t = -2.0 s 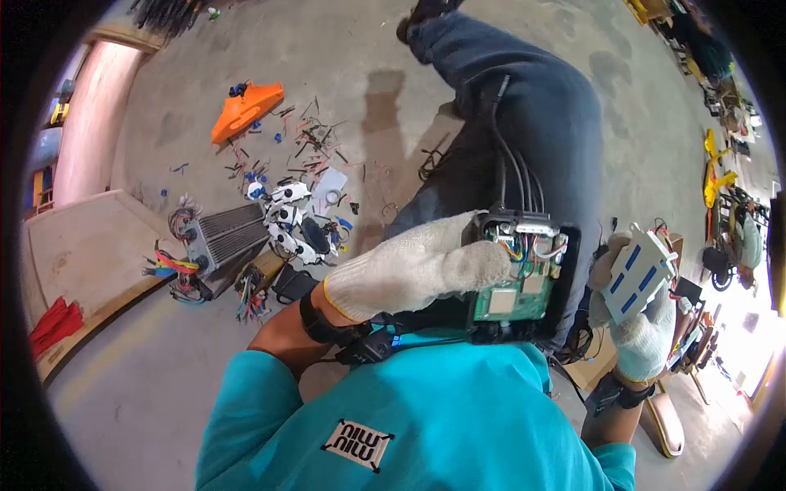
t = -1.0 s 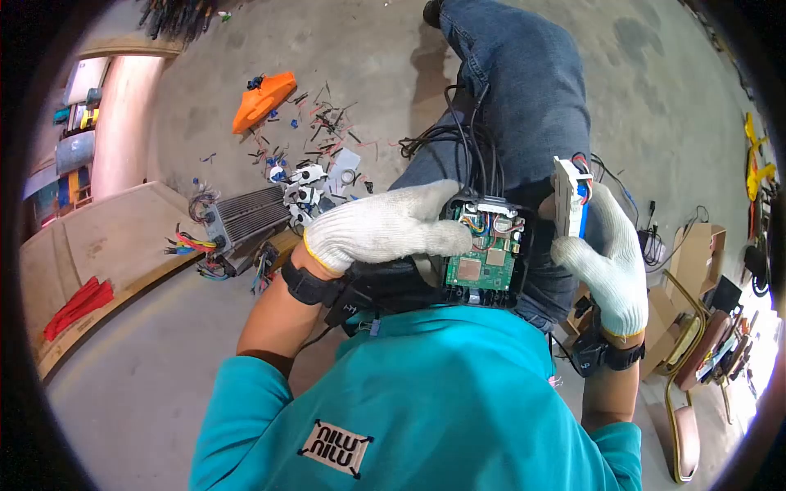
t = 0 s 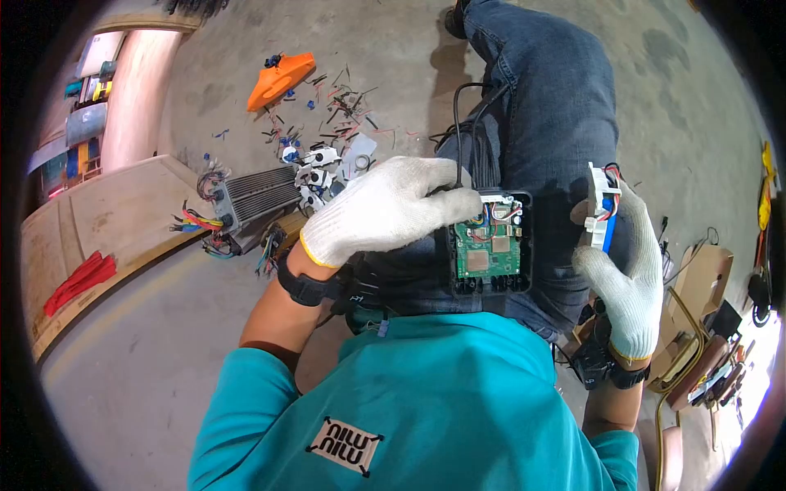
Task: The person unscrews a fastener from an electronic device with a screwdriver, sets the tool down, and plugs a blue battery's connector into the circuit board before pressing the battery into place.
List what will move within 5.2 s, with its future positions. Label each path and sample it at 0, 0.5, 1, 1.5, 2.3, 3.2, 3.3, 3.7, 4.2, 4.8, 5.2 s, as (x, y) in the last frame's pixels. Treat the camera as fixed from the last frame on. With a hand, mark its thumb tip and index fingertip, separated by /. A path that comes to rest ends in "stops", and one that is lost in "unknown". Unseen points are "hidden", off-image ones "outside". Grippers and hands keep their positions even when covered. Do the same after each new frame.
open black electronic device with circuit board and cables: (490, 243) (485, 238) (479, 230) (474, 234) (476, 239) (480, 228) stops
blue battery in white holder with connector wire: (602, 211) (590, 197) (561, 201) (530, 196) (487, 215) (500, 246) (496, 246) (499, 247) (499, 244) (483, 251) (478, 258)
left hand: (475, 202)/(455, 205) (464, 204)/(425, 206) (468, 215)/(478, 145) (485, 229)/(489, 159) (490, 182)/(496, 175) (443, 201)/(425, 176) (449, 210)/(427, 196) (451, 207)/(434, 195) (456, 191)/(454, 179) (458, 193)/(461, 178) (458, 201)/(464, 182)
right hand: (579, 257)/(601, 181) (564, 237)/(583, 163) (547, 241)/(572, 171) (517, 227)/(555, 159) (526, 199)/(520, 162) (526, 252)/(532, 207) (521, 254)/(526, 209) (525, 251)/(526, 221) (525, 254)/(531, 231) (511, 259)/(516, 232) (511, 274)/(511, 241)

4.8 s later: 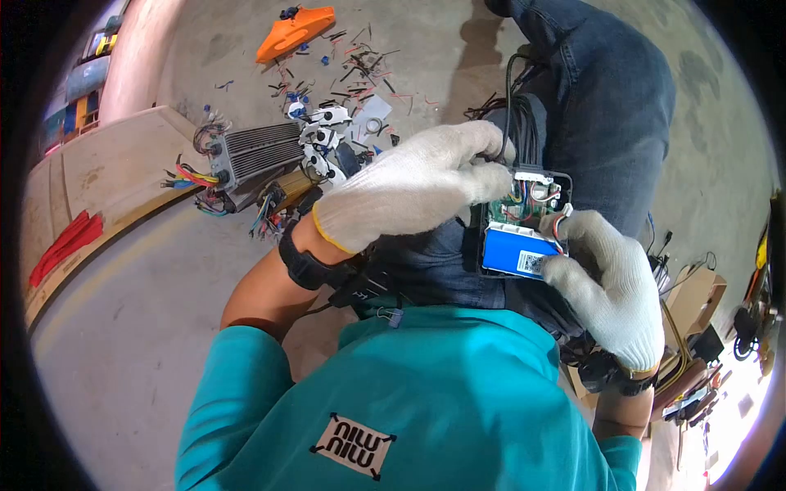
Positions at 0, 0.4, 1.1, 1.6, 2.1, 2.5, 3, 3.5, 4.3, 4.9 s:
open black electronic device with circuit board and cables: (524, 222) (523, 226) (529, 230) (529, 232) (525, 230) (522, 230) (521, 215) (530, 199) (553, 201) (556, 170)
blue battery in white holder with connector wire: (519, 253) (513, 259) (520, 266) (516, 261) (521, 261) (521, 259) (522, 246) (527, 227) (550, 236) (551, 202)
left hand: (503, 186)/(502, 167) (501, 195)/(506, 172) (512, 208)/(511, 180) (511, 220)/(511, 176) (495, 265)/(493, 164) (489, 267)/(489, 163) (511, 242)/(505, 156) (504, 219)/(492, 126) (538, 239)/(528, 120) (584, 211)/(569, 150)
right hand: (548, 267)/(556, 239) (544, 281)/(552, 248) (548, 289)/(556, 255) (544, 282)/(557, 243) (550, 281)/(590, 251) (551, 276)/(565, 268) (597, 271)/(599, 242) (585, 274)/(570, 234) (560, 257)/(557, 218) (559, 233)/(569, 193)

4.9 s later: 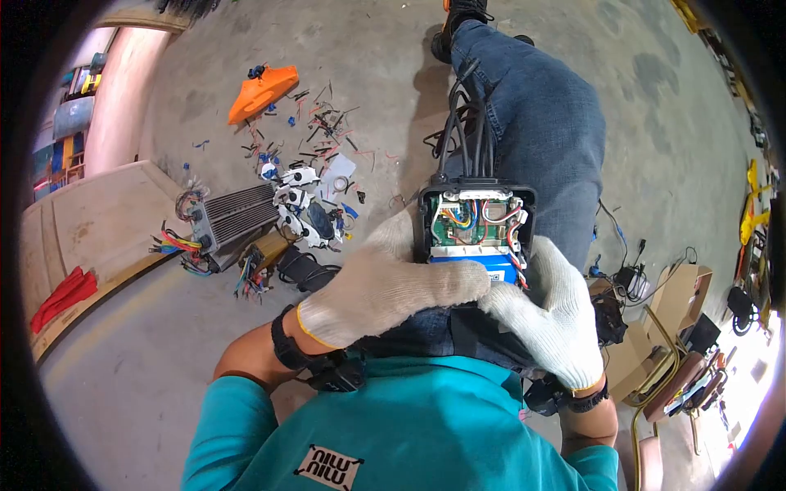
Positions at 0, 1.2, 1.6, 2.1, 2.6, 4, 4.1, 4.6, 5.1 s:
open black electronic device with circuit board and cables: (476, 238) (464, 199) (461, 197) (459, 198) (454, 195) (458, 186) (459, 184) (483, 164) (470, 143)
blue battery in white holder with connector wire: (474, 268) (466, 229) (463, 226) (460, 225) (455, 222) (462, 216) (463, 213) (483, 196) (468, 174)
left hand: (490, 281)/(492, 215) (483, 238)/(486, 191) (483, 229)/(473, 179) (474, 221)/(473, 182) (461, 214)/(455, 187) (469, 200)/(482, 180) (469, 200)/(483, 177) (494, 200)/(496, 148) (484, 181)/(479, 114)
right hand: (483, 294)/(499, 251) (528, 226)/(543, 217) (561, 206)/(562, 191) (561, 211)/(560, 179) (559, 213)/(569, 169) (607, 173)/(619, 144) (632, 182)/(637, 160) (624, 141)/(602, 118) (600, 63)/(577, 57)

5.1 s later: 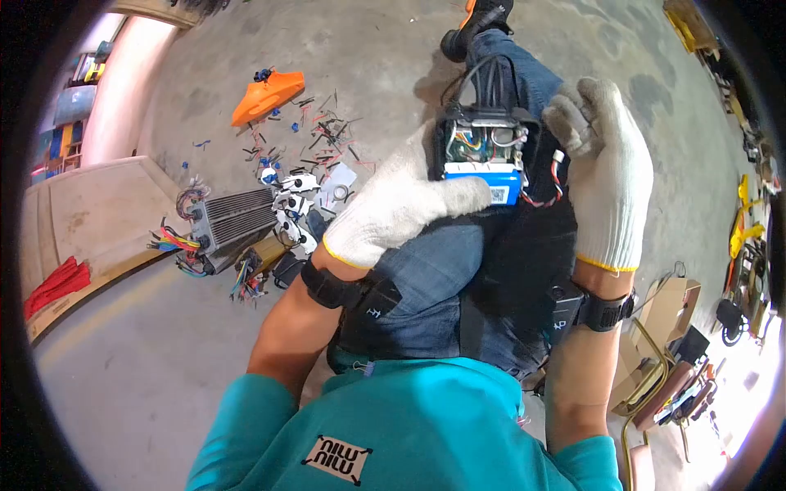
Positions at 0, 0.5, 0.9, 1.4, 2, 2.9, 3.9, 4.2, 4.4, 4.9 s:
open black electronic device with circuit board and cables: (485, 160) (484, 132) (499, 142) (516, 147) (508, 148) (508, 145) stops
blue battery in white holder with connector wire: (481, 187) (486, 155) (499, 162) (517, 169) (509, 169) (516, 165) stops
left hand: (497, 193)/(493, 133) (498, 168)/(488, 115) (507, 174)/(502, 118) (513, 180)/(521, 129) (471, 93)/(514, 122) (520, 131)/(528, 133) (496, 121)/(513, 126) (491, 112)/(514, 129) (503, 119)/(515, 135) (515, 172)/(514, 133)
right hand: (603, 92)/(582, 85) (586, 139)/(559, 128) (520, 173)/(525, 142) (534, 172)/(530, 151) (532, 169)/(525, 146) (533, 165)/(522, 146) (542, 157)/(525, 147) (535, 159)/(523, 150) (518, 165)/(524, 142) (521, 159)/(532, 134)

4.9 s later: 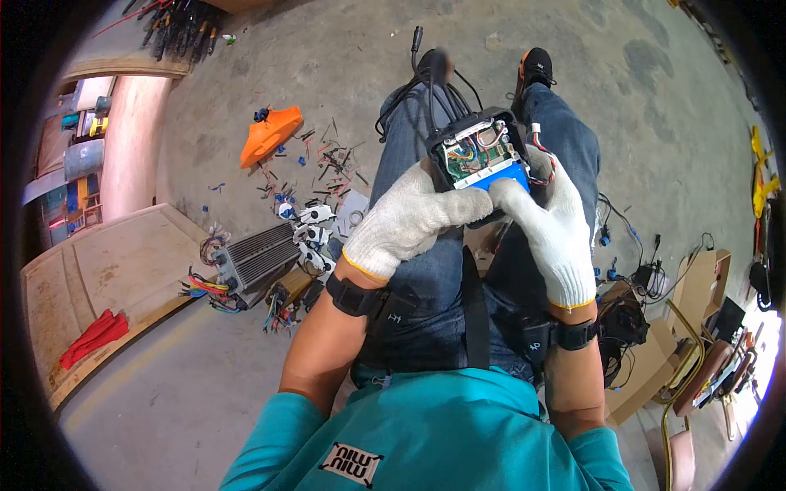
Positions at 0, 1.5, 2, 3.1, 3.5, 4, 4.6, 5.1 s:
left hand: (490, 202)/(492, 152) (475, 186)/(492, 148) (482, 197)/(492, 145) (469, 177)/(490, 144) (477, 188)/(493, 145) (488, 195)/(494, 144) (491, 194)/(490, 152) (495, 192)/(494, 148)
right hand: (498, 184)/(513, 148) (522, 178)/(514, 151) (531, 183)/(524, 151) (528, 194)/(523, 160) (522, 195)/(520, 157) (515, 191)/(520, 160) (509, 194)/(515, 160) (532, 183)/(546, 146)

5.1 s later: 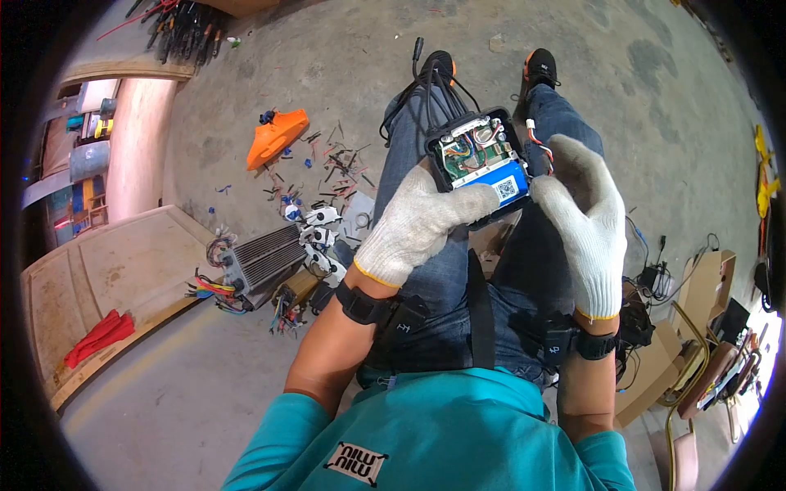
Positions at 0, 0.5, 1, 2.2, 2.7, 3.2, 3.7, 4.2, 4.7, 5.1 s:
right hand: (534, 184)/(548, 147) (534, 151)/(540, 132) (563, 154)/(549, 146) (578, 136)/(552, 132) (559, 144)/(555, 134) (553, 152)/(545, 141) (552, 152)/(554, 144) (536, 159)/(539, 149) (526, 164)/(533, 160) (528, 165)/(537, 164)

